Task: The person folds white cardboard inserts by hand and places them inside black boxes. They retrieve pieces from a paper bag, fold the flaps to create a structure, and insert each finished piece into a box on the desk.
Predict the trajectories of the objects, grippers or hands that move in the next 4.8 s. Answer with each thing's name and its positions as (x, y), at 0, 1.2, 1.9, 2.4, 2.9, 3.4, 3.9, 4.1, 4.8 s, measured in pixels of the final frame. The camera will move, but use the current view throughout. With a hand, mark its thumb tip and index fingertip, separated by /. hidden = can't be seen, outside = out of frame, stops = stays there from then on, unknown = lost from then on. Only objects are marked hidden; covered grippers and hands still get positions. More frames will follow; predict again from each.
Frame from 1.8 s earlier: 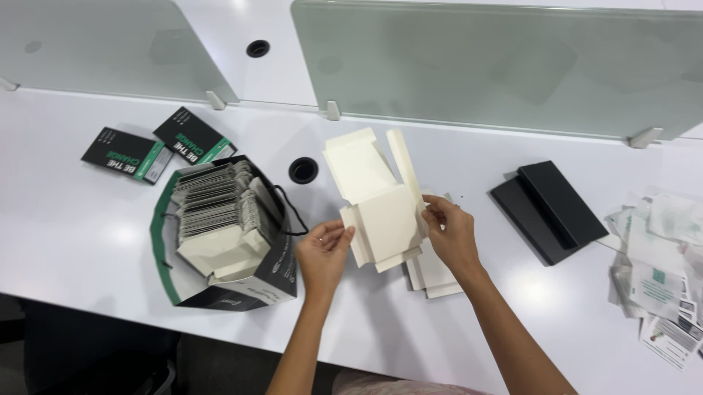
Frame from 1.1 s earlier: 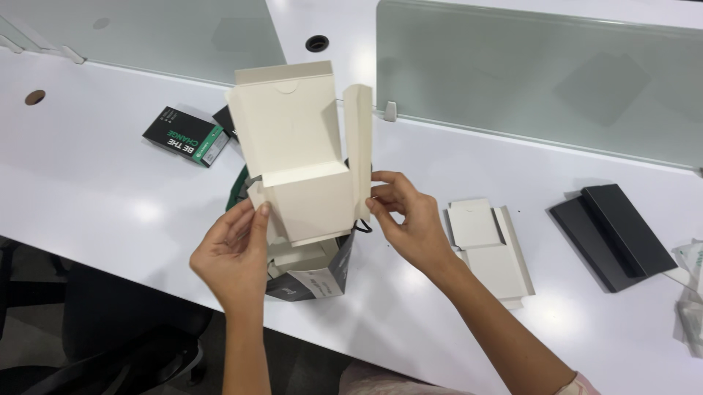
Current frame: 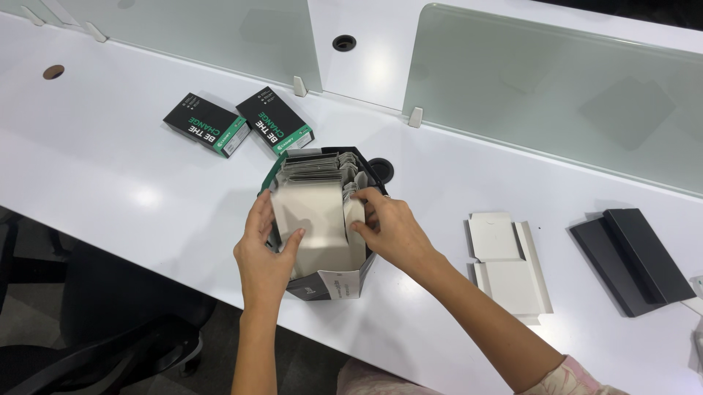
white cardboard insert: (313, 225) (330, 236) (297, 220) (297, 220) (297, 220) (297, 220) (297, 220) (297, 220) hidden
white cardboard insert: (507, 266) (507, 266) (507, 266) (495, 250) (493, 251) (492, 251) (497, 241) (500, 226) (335, 173)
left hand: (303, 230)/(269, 191) (331, 216)/(321, 191) (450, 247)/(441, 237) (458, 266)/(442, 257) (451, 265)/(444, 259) (450, 265)/(442, 257) (455, 254)/(449, 249) (457, 244)/(450, 239) (292, 203)/(275, 193)
right hand: (353, 225)/(354, 198) (371, 225)/(366, 209) (517, 252)/(526, 239) (512, 273)/(517, 265) (511, 275)/(516, 270) (517, 274)/(520, 270) (521, 262)/(525, 260) (524, 245)/(527, 238) (401, 200)/(398, 186)

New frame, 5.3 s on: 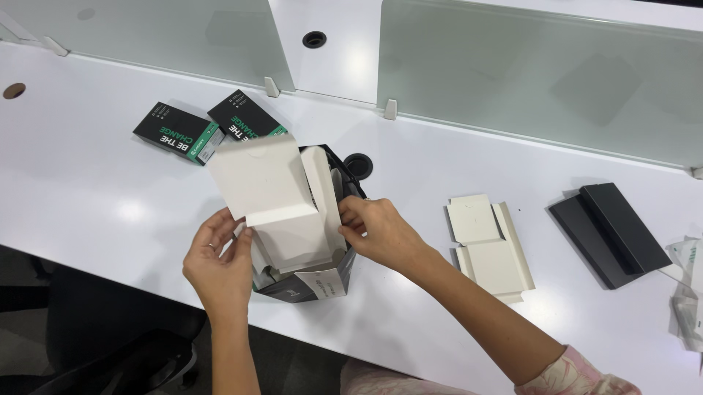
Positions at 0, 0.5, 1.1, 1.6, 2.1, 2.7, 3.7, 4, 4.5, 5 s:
white cardboard insert: (280, 206) (291, 228) (293, 241) (299, 236) (272, 228) (272, 228) (272, 228) (272, 228) hidden hidden
white cardboard insert: (489, 248) (489, 248) (489, 248) (489, 248) (489, 248) (460, 243) (462, 220) (443, 177) (290, 160) (274, 203)
left hand: (247, 231)/(233, 212) (255, 240)/(244, 214) (258, 234)/(258, 212) (280, 222)/(270, 209) (410, 215)/(399, 202) (438, 259)/(420, 249) (428, 245)/(422, 236) (403, 214)/(397, 202) (260, 214)/(242, 200) (245, 249)/(236, 236)
right hand: (342, 230)/(340, 220) (332, 227)/(337, 214) (332, 223)/(329, 220) (341, 226)/(332, 213) (435, 225)/(441, 206) (493, 259)/(500, 251) (496, 241)/(500, 235) (482, 206)/(486, 200) (371, 197)/(368, 188) (335, 227)/(330, 205)

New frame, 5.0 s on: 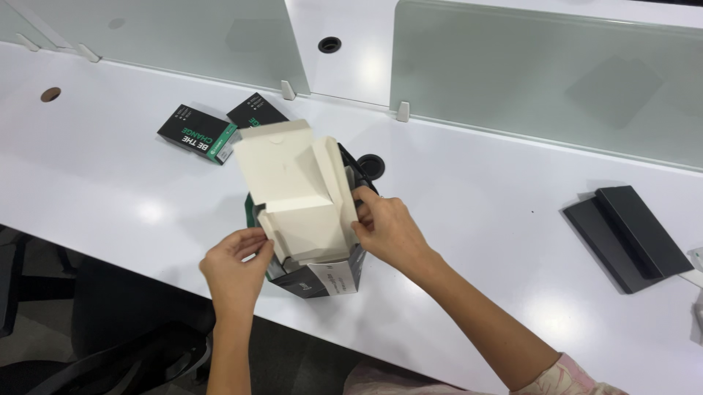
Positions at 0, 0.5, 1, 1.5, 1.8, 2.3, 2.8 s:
white cardboard insert: (299, 200) (297, 214) (306, 230) (309, 239) (317, 243) (279, 227) (279, 227)
left hand: (270, 244)/(261, 232) (295, 241)/(253, 178) (295, 245)/(281, 191) (298, 243)/(296, 206) (308, 231)/(312, 225) (369, 217)/(372, 205) (487, 282)/(478, 239)
right hand: (356, 224)/(351, 204) (356, 234)/(354, 222) (340, 255)/(355, 246) (338, 233)/(339, 218) (337, 232)/(338, 230) (384, 231)/(386, 212) (528, 279)/(550, 252)

